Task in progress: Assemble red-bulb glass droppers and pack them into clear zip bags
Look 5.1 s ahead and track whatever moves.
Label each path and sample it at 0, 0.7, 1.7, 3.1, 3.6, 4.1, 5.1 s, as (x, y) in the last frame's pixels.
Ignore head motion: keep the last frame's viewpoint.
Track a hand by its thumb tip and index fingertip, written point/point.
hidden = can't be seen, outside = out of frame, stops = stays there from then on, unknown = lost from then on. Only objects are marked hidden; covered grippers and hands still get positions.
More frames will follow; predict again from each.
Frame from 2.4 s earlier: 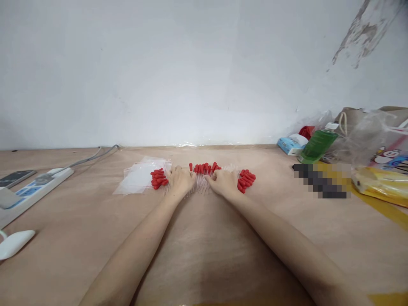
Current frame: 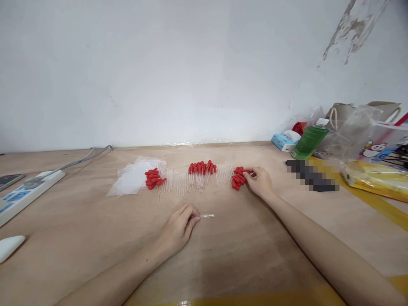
clear glass dropper tube: (204, 216) (195, 204) (200, 215) hidden hidden hidden hidden
red rubber bulb: (244, 172) (208, 203) (211, 214) (213, 170) stops
left hand: (196, 217)/(198, 221) (191, 206)/(196, 205) (193, 219)/(204, 212) (198, 218)/(202, 211) (198, 218)/(203, 211) (198, 218)/(203, 211) (194, 218)/(198, 211)
right hand: (246, 172)/(244, 170) (208, 207)/(208, 203) (208, 217)/(205, 216) (218, 161)/(218, 164) (218, 178)/(217, 180) (217, 202)/(218, 206) (243, 170)/(242, 172)

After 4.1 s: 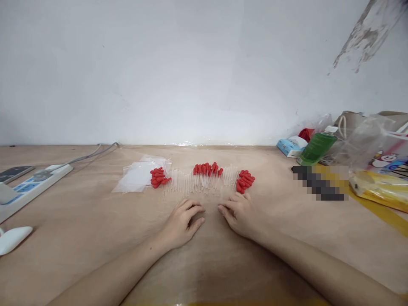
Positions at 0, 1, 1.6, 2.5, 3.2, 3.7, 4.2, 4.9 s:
clear glass dropper tube: hidden (206, 216) (200, 204) (203, 210) (205, 215) (209, 207) (213, 170) hidden
red rubber bulb: hidden (247, 174) (217, 203) (218, 208) (217, 214) (218, 200) (217, 157) hidden
left hand: (203, 219)/(208, 212) (199, 219)/(203, 212) (192, 208)/(195, 208) (196, 215)/(202, 212) (198, 218)/(204, 216) (203, 217)/(208, 212) (205, 226)/(212, 213) (204, 226)/(211, 214)
right hand: (222, 204)/(222, 208) (248, 174)/(247, 175) (215, 207)/(210, 203) (215, 211)/(211, 209) (214, 217)/(211, 215) (213, 206)/(208, 198) (213, 157)/(215, 156) (220, 184)/(222, 178)

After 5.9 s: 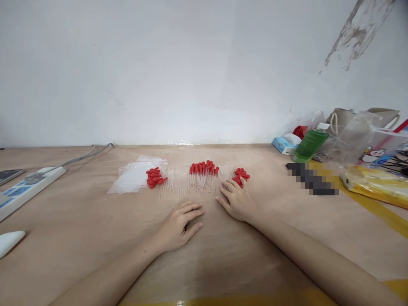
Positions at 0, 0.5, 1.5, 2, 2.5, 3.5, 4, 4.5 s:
clear glass dropper tube: (222, 181) (222, 195) (214, 190) (201, 197) (202, 203) (206, 187) hidden hidden
red rubber bulb: (163, 180) (163, 180) (175, 182) (187, 198) (191, 204) (200, 176) hidden hidden
left hand: (200, 224)/(207, 211) (182, 200)/(183, 197) (175, 185)/(177, 184) (189, 199)/(194, 196) (192, 206)/(196, 206) (186, 200)/(187, 194) (187, 202)/(188, 203) (187, 202)/(187, 203)
right hand: (218, 197)/(219, 191) (228, 199)/(233, 201) (220, 193)/(216, 194) (209, 200)/(206, 201) (208, 202)/(205, 204) (208, 193)/(208, 198) (198, 173)/(202, 180) (226, 169)/(229, 171)

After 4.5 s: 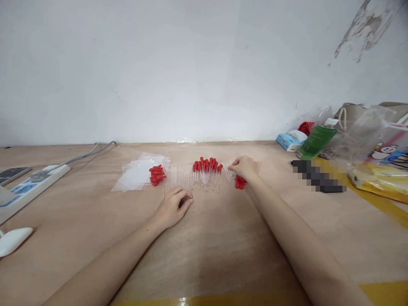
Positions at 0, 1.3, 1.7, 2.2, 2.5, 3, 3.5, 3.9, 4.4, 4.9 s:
clear glass dropper tube: (229, 172) (212, 185) (209, 189) (206, 193) (206, 198) (207, 203) (210, 193) hidden hidden hidden
red rubber bulb: hidden (157, 175) (182, 182) (192, 193) (192, 198) (194, 206) (201, 183) (205, 164) hidden hidden
left hand: (191, 200)/(191, 201) (159, 175)/(159, 175) (182, 185)/(180, 179) (194, 198)/(197, 191) (197, 201)/(199, 199) (200, 208)/(202, 208) (195, 201)/(194, 191) (197, 206)/(199, 205) (196, 206)/(198, 205) (168, 177)/(164, 177)
right hand: (230, 166)/(233, 168) (217, 191)/(212, 188) (214, 193)/(214, 194) (213, 197)/(211, 197) (213, 199)/(210, 201) (214, 202)/(214, 206) (213, 196)/(217, 203) (207, 167)/(212, 175) (224, 171)/(227, 176) (224, 173)/(225, 171)

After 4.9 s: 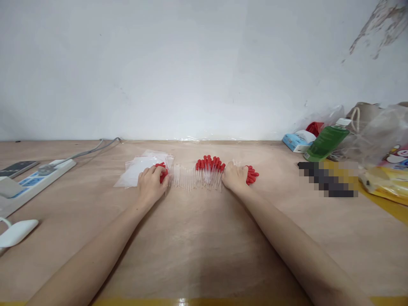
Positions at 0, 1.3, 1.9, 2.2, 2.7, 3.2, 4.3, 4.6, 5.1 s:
clear glass dropper tube: hidden (208, 200) (209, 207) (210, 200) (225, 171) hidden hidden hidden hidden
red rubber bulb: (163, 173) (194, 199) (196, 208) (197, 200) (224, 161) hidden hidden hidden hidden
clear glass dropper tube: hidden hidden hidden hidden hidden hidden (230, 157) (217, 187) (214, 191)
red rubber bulb: hidden hidden hidden hidden hidden hidden hidden (156, 175) (172, 177)
left hand: (170, 175)/(167, 174) (199, 202)/(201, 201) (203, 210)/(203, 210) (197, 203)/(200, 195) (195, 201)/(197, 199) (195, 201)/(197, 199) (174, 180)/(171, 182) (164, 176)/(159, 179) (174, 181)/(174, 177)
right hand: (227, 172)/(228, 170) (214, 202)/(209, 202) (212, 207)/(209, 210) (215, 201)/(210, 202) (228, 167)/(225, 168) (219, 171)/(221, 168) (233, 164)/(232, 165) (223, 193)/(218, 188) (223, 195)/(219, 195)

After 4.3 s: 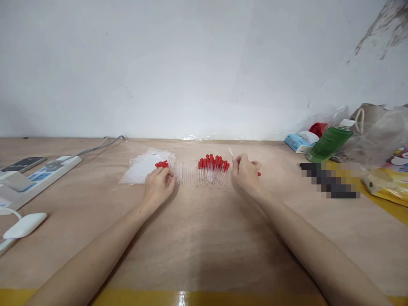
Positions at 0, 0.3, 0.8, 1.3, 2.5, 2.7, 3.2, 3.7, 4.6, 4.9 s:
clear glass dropper tube: (232, 156) (219, 186) (216, 189) (215, 193) (214, 206) (215, 201) (228, 168) hidden hidden hidden
red rubber bulb: hidden (159, 173) (175, 175) (201, 194) (201, 207) (202, 202) (227, 158) hidden hidden hidden
clear glass dropper tube: hidden hidden hidden hidden hidden hidden hidden (235, 166) (238, 155) (228, 176)
left hand: (177, 178)/(174, 180) (167, 174)/(162, 177) (177, 178)/(177, 175) (203, 197)/(204, 194) (208, 209)/(209, 209) (208, 204)/(209, 202) (203, 202)/(206, 195) (204, 202)/(206, 197) (193, 190)/(191, 192) (163, 168)/(163, 165)
right hand: (235, 163)/(234, 164) (225, 192)/(220, 187) (225, 193)/(221, 194) (223, 197)/(219, 197) (219, 204)/(223, 211) (219, 203)/(222, 209) (230, 167)/(234, 178) (233, 162)/(235, 166) (237, 157)/(238, 160) (229, 182)/(227, 177)

